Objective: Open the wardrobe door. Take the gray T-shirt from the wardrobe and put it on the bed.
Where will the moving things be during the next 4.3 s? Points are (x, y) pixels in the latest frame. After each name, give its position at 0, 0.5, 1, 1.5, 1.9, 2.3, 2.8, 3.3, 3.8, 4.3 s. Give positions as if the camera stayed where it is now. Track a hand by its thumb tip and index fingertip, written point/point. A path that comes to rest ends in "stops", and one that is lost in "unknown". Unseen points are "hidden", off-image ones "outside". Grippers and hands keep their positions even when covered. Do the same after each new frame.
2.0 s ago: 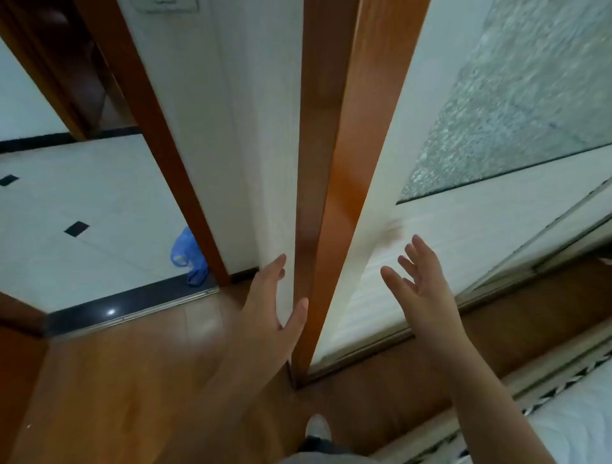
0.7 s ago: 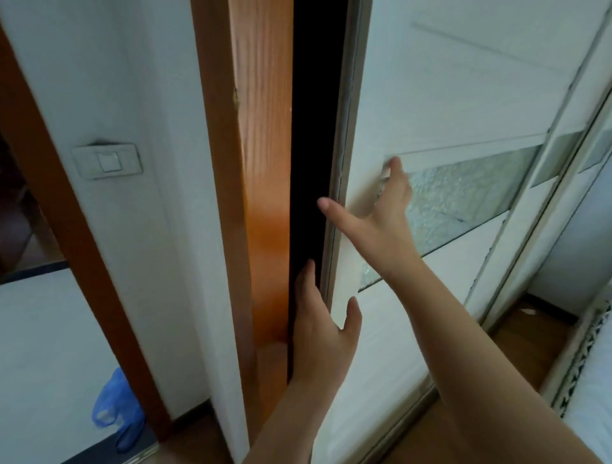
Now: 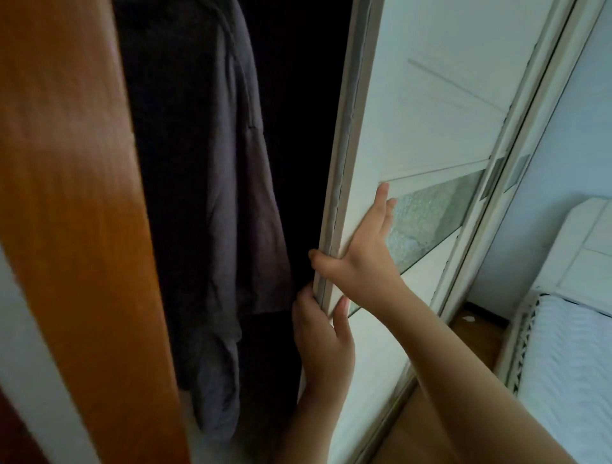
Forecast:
white sliding wardrobe door: (426, 216) (466, 188) (492, 174) (505, 169) (506, 170) (507, 178) (500, 197) stops
left hand: (346, 298)/(317, 276) (408, 247)/(383, 245) (454, 219)/(423, 224) (470, 208)/(441, 213) (468, 210)/(440, 213) (442, 239)/(430, 228) (330, 413)/(326, 414) outside/(282, 458) (272, 320)/(268, 272) unknown
right hand: (305, 252)/(380, 183) (382, 220)/(434, 171) (424, 202)/(466, 165) (443, 193)/(480, 161) (443, 192)/(480, 162) (448, 211)/(465, 195) (387, 373)/(385, 368) (304, 436)/(294, 430) (301, 240)/(293, 217) outside

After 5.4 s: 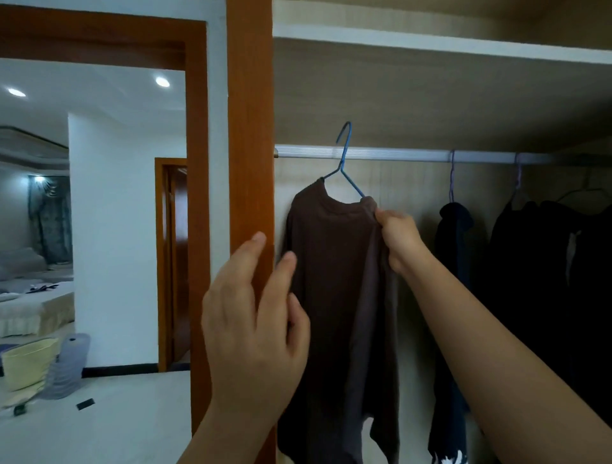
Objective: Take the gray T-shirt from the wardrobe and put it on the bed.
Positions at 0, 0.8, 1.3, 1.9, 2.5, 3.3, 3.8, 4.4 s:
gray T-shirt on blue hanger: (339, 330) outside outside outside hidden hidden hidden hidden
left hand: (291, 288)/(284, 248) (424, 422)/(404, 378) outside outside unknown
right hand: (372, 208)/(364, 218) outside unknown

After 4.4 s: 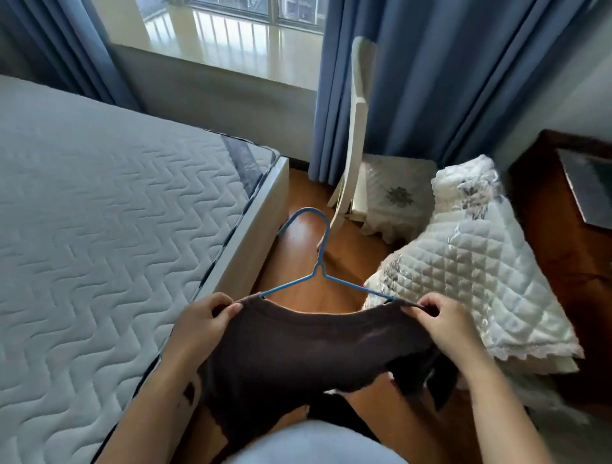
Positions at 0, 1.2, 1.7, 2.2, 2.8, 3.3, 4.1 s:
gray T-shirt on blue hanger: (311, 359) (250, 157) (247, 158) (234, 171) (191, 177) (193, 189) (200, 180)
left hand: (240, 304)/(242, 312) (198, 107)/(201, 106) (182, 125)/(187, 124) (146, 131)/(148, 141) (102, 151)/(102, 162) (109, 174)/(111, 181) (144, 157)/(135, 173)
right hand: (401, 307)/(412, 316) (266, 74)/(269, 75) (235, 83)/(241, 81) (212, 97)/(216, 94) (169, 109)/(170, 109) (165, 129)/(169, 131) (196, 125)/(193, 123)

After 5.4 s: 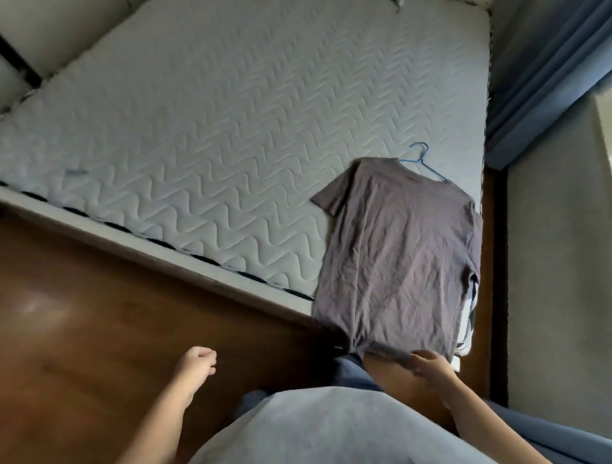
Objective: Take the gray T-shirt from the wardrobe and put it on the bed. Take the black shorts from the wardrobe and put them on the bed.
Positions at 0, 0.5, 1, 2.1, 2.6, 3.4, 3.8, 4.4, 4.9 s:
left hand: (211, 353)/(212, 353) outside outside outside outside outside outside outside outside
right hand: (408, 360)/(409, 361) (244, 329)/(248, 326) (85, 241)/(91, 246) outside outside outside outside outside outside

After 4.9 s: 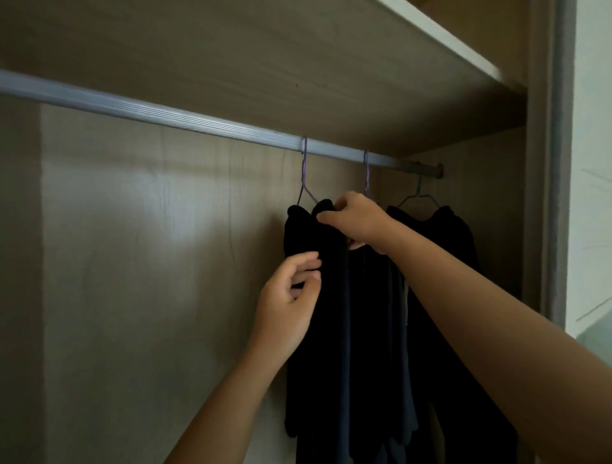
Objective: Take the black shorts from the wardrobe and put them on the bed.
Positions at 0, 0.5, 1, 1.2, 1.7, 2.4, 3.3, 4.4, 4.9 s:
black shorts on purple hanger: (320, 340) (339, 345) (317, 339) (324, 382) outside outside hidden hidden hidden
left hand: (316, 272)/(325, 253) (277, 279)/(287, 266) (259, 269)/(269, 257) (260, 274)/(260, 254) (333, 378)/(318, 366) outside unknown
right hand: (315, 214)/(328, 221) (351, 207)/(358, 224) (357, 187)/(366, 206) (383, 239)/(397, 256) (550, 405)/(582, 433) unknown

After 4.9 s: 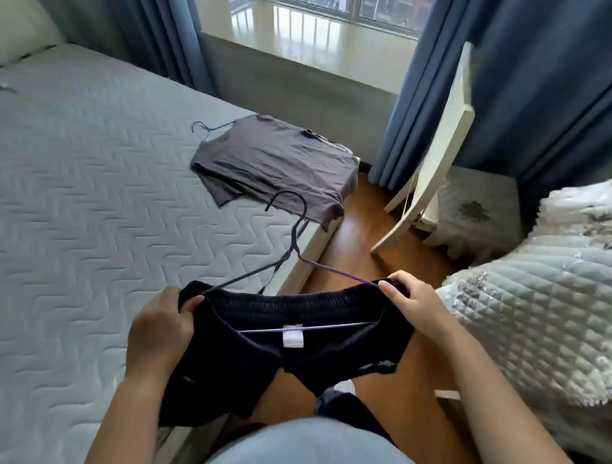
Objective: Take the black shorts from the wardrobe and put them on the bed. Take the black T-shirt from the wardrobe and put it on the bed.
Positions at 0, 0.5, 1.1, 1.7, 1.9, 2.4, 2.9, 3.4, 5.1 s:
black shorts on purple hanger: (282, 356) (268, 292) (243, 272) (220, 252) (203, 248) (199, 255) (191, 247) (193, 256) (193, 256)
left hand: (195, 297)/(177, 309) (167, 279)/(157, 296) (134, 250)/(132, 264) (116, 236)/(116, 244) (98, 232)/(97, 240) (106, 237)/(101, 245) (102, 229)/(88, 236) (191, 234)/(192, 232) unknown
right hand: (379, 283)/(382, 290) (291, 184)/(300, 184) (246, 182)/(237, 179) (198, 172)/(198, 170) (181, 171)/(183, 170) (180, 184)/(183, 183) (180, 179)/(179, 174) (269, 196)/(270, 195) (272, 401)/(280, 401)

